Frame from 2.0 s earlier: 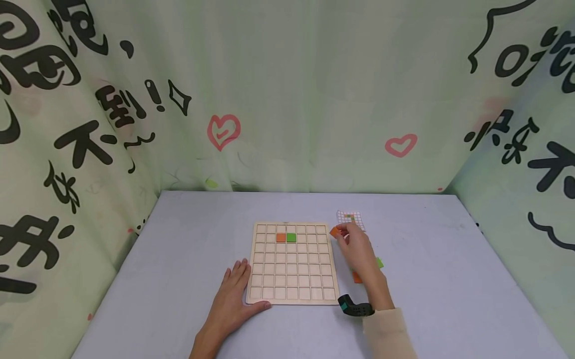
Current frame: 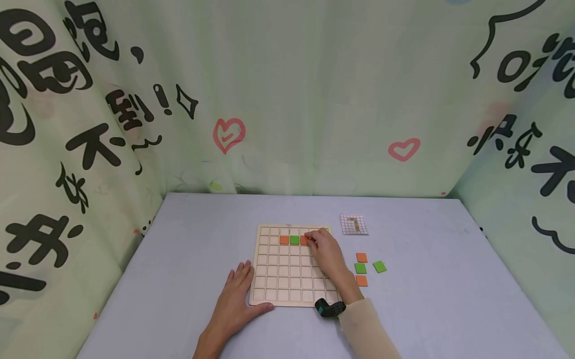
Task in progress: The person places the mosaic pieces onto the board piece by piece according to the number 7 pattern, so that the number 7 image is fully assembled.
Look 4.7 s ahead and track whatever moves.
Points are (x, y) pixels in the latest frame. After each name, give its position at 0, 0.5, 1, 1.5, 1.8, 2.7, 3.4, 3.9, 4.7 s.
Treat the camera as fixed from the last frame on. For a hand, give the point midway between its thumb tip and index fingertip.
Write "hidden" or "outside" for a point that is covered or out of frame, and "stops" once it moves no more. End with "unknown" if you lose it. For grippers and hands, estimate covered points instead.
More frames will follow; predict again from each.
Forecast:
right hand: (313, 237) (312, 237) (312, 238) (312, 239) (312, 239) (317, 235) (318, 236) (318, 238) (326, 236)

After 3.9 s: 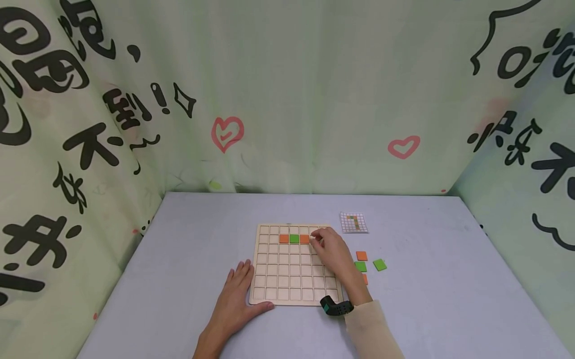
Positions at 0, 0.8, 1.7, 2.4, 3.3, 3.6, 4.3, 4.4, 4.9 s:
right hand: (317, 236) (325, 234) (349, 230) (359, 237) (380, 254) (383, 258) stops

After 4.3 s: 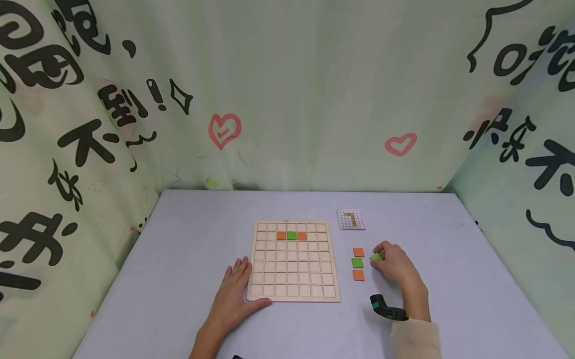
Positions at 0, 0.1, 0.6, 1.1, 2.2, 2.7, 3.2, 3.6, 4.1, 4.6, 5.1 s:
green square mosaic tile: (376, 257) (376, 257) (375, 257) (376, 256) (373, 248) (365, 244) (354, 241) (343, 241) (331, 242) (320, 241) (309, 241)
right hand: (380, 256) (380, 256) (379, 257) (380, 257) (378, 248) (371, 244) (360, 241) (350, 239) (338, 241) (329, 239) (318, 239)

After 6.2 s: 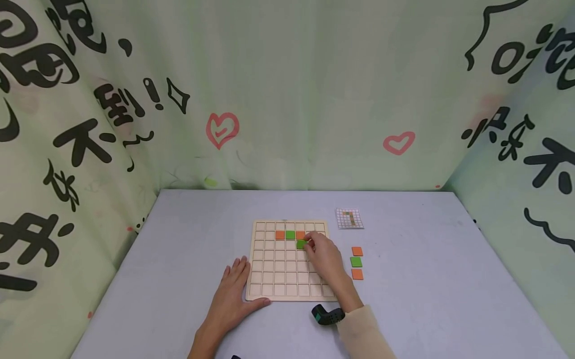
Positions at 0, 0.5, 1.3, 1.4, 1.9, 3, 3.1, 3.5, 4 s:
right hand: (311, 241) (310, 243) (315, 239) (316, 239) (320, 237) (315, 244) (315, 243) (318, 242) (328, 238)

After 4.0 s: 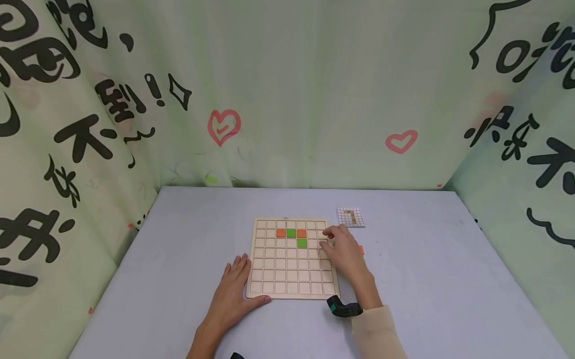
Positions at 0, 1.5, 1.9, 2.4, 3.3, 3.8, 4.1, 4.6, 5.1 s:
orange square mosaic tile: (361, 249) hidden (356, 248) (357, 247) (355, 244) (355, 242) (354, 240) (352, 239) (349, 238)
right hand: (329, 237) (357, 242) (358, 243) (358, 243) (356, 241) stops

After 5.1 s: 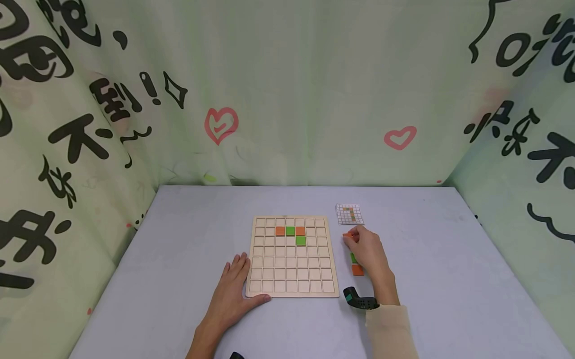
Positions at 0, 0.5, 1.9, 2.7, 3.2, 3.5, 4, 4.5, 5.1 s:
orange square mosaic tile: (349, 235) (346, 233) (313, 240) (303, 249) stops
right hand: (352, 237) (350, 234) (319, 238) (309, 246) (309, 248) (309, 248) (309, 248) (309, 249) (313, 242)

